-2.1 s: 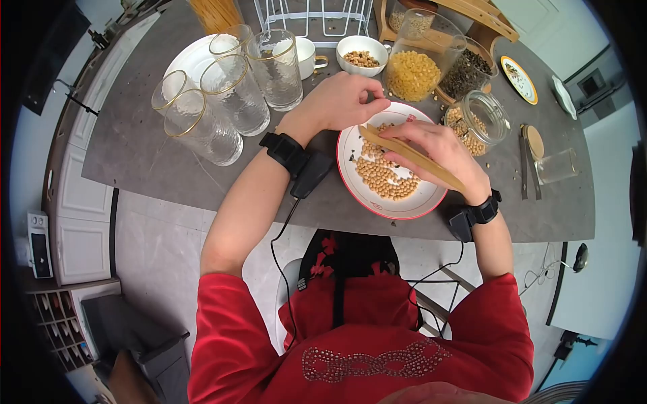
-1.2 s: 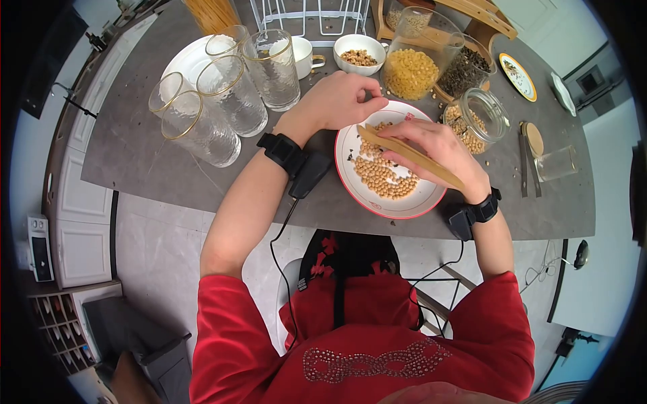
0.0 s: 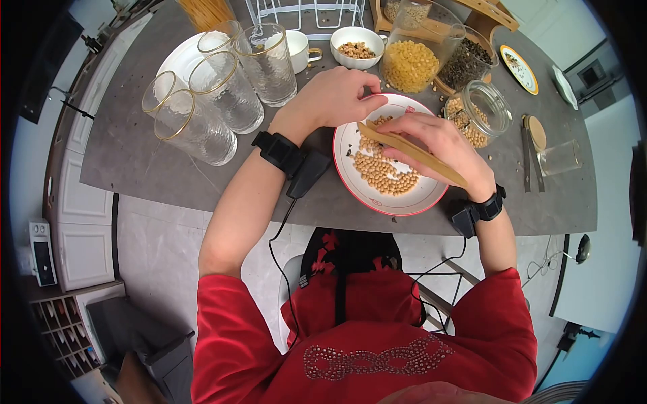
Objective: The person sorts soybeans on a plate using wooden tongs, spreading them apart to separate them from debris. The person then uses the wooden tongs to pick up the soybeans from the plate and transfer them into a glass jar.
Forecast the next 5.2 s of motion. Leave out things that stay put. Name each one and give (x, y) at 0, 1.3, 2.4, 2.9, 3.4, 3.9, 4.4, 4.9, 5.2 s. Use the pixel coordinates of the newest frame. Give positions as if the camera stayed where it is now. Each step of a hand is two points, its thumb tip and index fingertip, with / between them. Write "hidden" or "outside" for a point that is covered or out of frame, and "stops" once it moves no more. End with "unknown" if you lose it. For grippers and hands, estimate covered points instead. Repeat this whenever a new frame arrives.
wooden tongs: (412, 151) (405, 160) (424, 146) (427, 142) (423, 140) (422, 119) stops
right hand: (389, 156)/(386, 130) (386, 161)/(385, 131) (401, 144)/(398, 130) (405, 139)/(399, 118) (409, 140)/(399, 118) (405, 136)/(400, 123) (405, 137)/(406, 113) (399, 143)/(399, 121) (400, 143)/(397, 120)

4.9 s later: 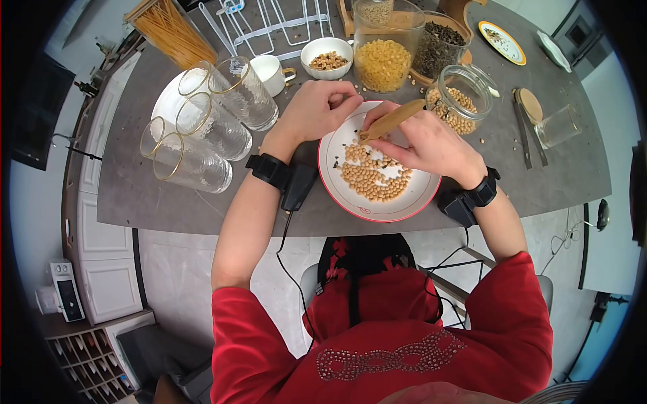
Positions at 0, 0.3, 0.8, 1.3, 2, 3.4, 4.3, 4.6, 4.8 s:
wooden tongs: (392, 120) (392, 115) (396, 118) (395, 118) (391, 120) (398, 133) stops
right hand: (376, 146)/(372, 125) (377, 146)/(370, 124) (378, 143)/(371, 122) (377, 146)/(370, 122) (376, 147)/(366, 123) (374, 155)/(370, 140) stops

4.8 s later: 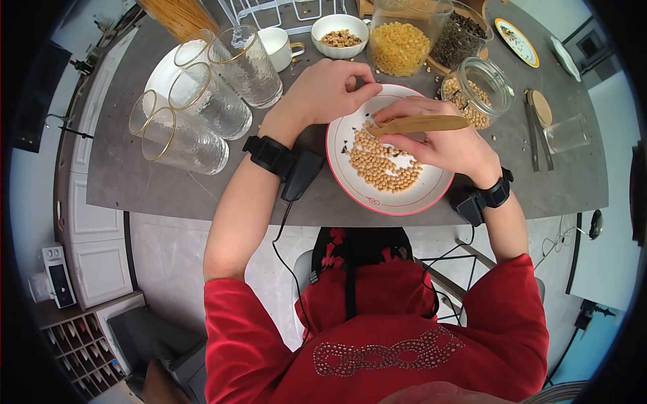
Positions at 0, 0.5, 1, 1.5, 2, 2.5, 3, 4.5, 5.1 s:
wooden tongs: (419, 124) (418, 124) (419, 123) (420, 126) (423, 136) (423, 143) stops

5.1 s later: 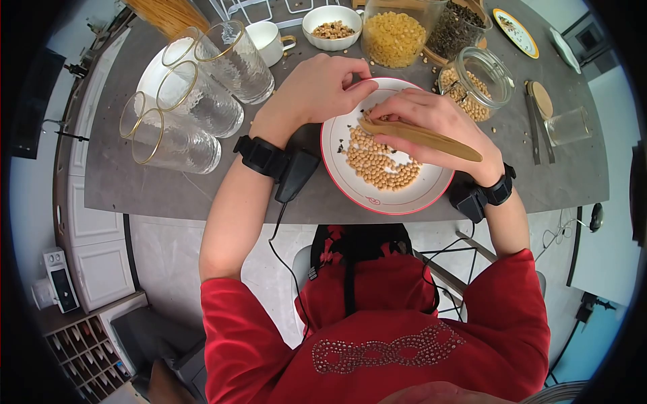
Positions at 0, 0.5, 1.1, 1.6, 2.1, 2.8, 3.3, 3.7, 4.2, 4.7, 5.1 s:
wooden tongs: (421, 136) (415, 145) (414, 145) (413, 147) (411, 148) (409, 153) (408, 154) (413, 141) (416, 136) stops

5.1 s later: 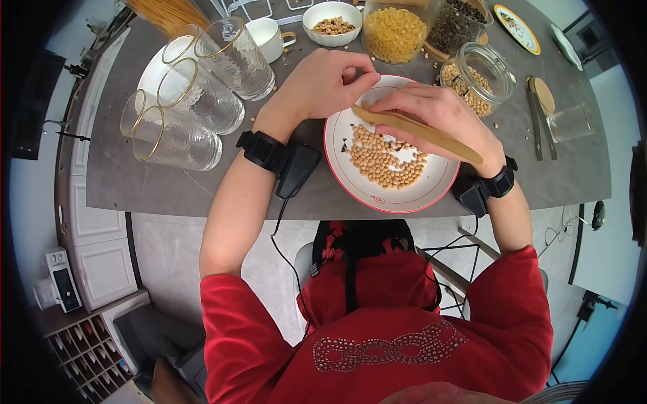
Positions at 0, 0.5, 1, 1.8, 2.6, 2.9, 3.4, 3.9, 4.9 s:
wooden tongs: (418, 129) (417, 130) (417, 130) (416, 134) (413, 141) (412, 142) (413, 139) stops

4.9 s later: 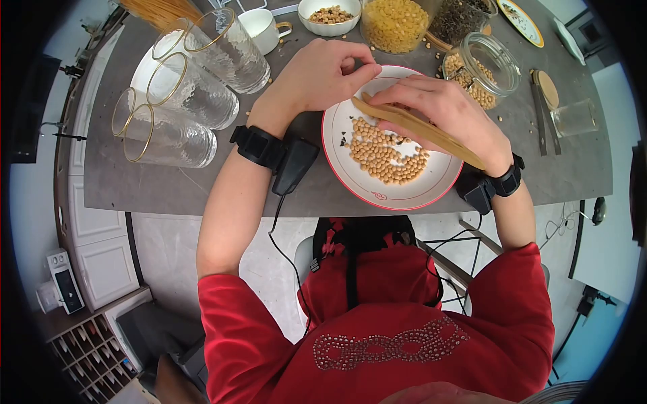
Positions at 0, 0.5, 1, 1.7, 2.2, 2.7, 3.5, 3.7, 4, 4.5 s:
right hand: (390, 126)/(380, 101) (388, 131)/(381, 106) (386, 141)/(379, 110) (389, 129)/(378, 105) (393, 124)/(378, 100) (392, 124)/(379, 100) (392, 124)/(379, 101) (392, 122)/(378, 99) (393, 125)/(379, 100) (390, 130)/(380, 103)

